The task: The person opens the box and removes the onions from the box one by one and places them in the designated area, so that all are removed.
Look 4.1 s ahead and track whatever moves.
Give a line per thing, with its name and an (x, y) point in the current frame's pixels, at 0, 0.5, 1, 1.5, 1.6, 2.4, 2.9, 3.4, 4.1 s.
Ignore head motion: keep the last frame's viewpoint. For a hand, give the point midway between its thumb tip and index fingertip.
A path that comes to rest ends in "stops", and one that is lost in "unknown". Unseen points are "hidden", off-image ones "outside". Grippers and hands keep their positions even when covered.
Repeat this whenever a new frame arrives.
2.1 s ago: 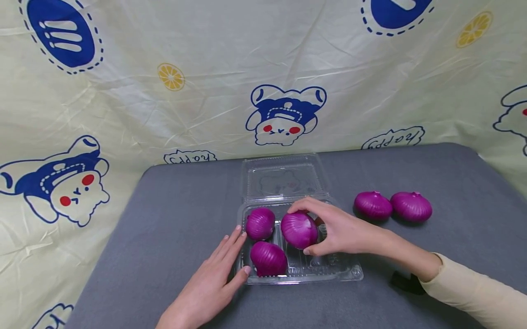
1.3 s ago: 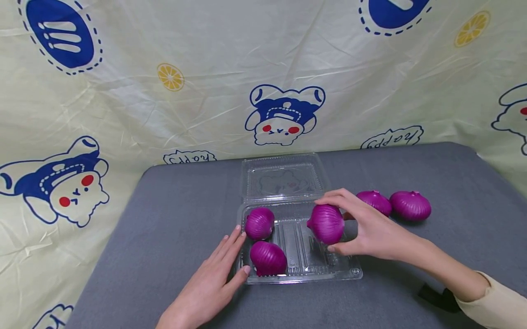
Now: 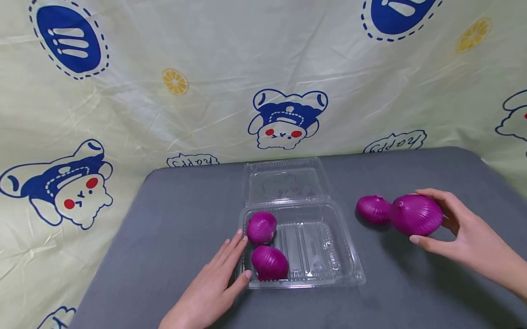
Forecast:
purple onion: (417, 216) (446, 212) (467, 211) (465, 211) (462, 212) (453, 209) stops
right hand: (417, 215) (443, 212) (467, 208) (467, 209) (465, 210) (455, 207) (454, 201) (411, 211) (363, 232)

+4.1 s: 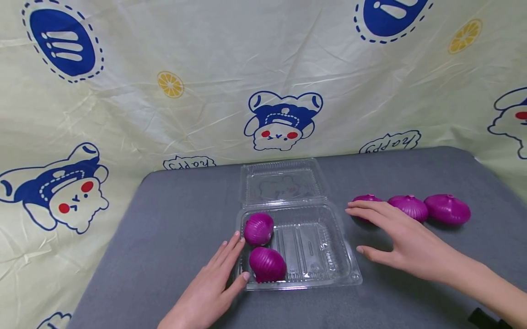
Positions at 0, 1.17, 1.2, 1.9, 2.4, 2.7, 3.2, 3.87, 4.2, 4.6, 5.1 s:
purple onion: (268, 264) (268, 264) (268, 264) (268, 264) (262, 263) (263, 263) (268, 263) (278, 256) (287, 254) (304, 256) (328, 251)
right hand: (359, 232) (304, 263) (302, 263) (280, 264) (271, 260) (274, 260) (275, 261) (287, 255) (295, 252) (308, 255) (332, 250)

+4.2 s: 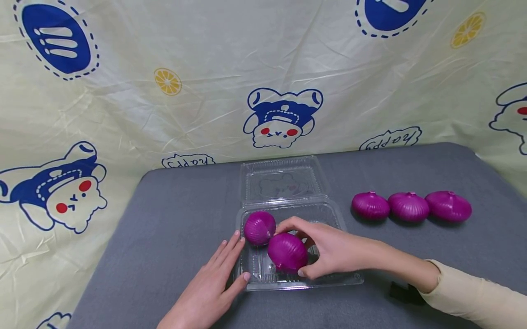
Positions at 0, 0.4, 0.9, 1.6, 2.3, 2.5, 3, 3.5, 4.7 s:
purple onion: (287, 252) (305, 255) (329, 250) (358, 250) (388, 238) (390, 239) (388, 241) (384, 238) (384, 239)
right hand: (295, 251) (309, 254) (332, 249) (362, 246) (389, 236) (390, 237) (390, 239) (393, 236) (361, 236)

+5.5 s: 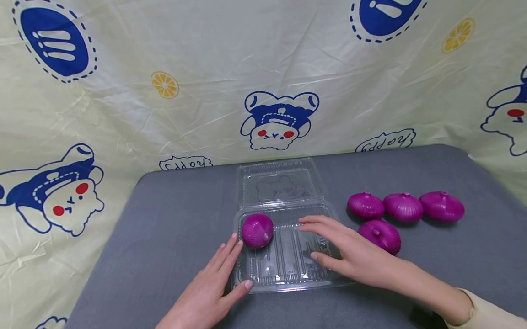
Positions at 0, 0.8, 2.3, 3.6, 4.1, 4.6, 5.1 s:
purple onion: (257, 231) (257, 231) (259, 258) (294, 246) (322, 249) (349, 254) (372, 256)
right hand: (313, 242) (283, 237) (262, 260) (299, 246) (325, 248) (350, 255) (369, 257)

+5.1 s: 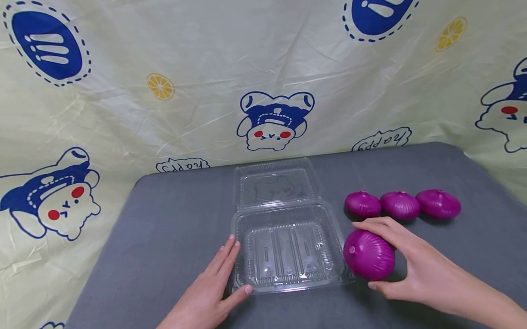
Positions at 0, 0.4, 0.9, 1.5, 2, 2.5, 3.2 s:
purple onion: (369, 254) (396, 254) (414, 253) (437, 240) (428, 240) (419, 238) (418, 238)
right hand: (366, 255) (392, 258) (414, 255) (433, 243) (426, 241) (421, 239) (421, 236)

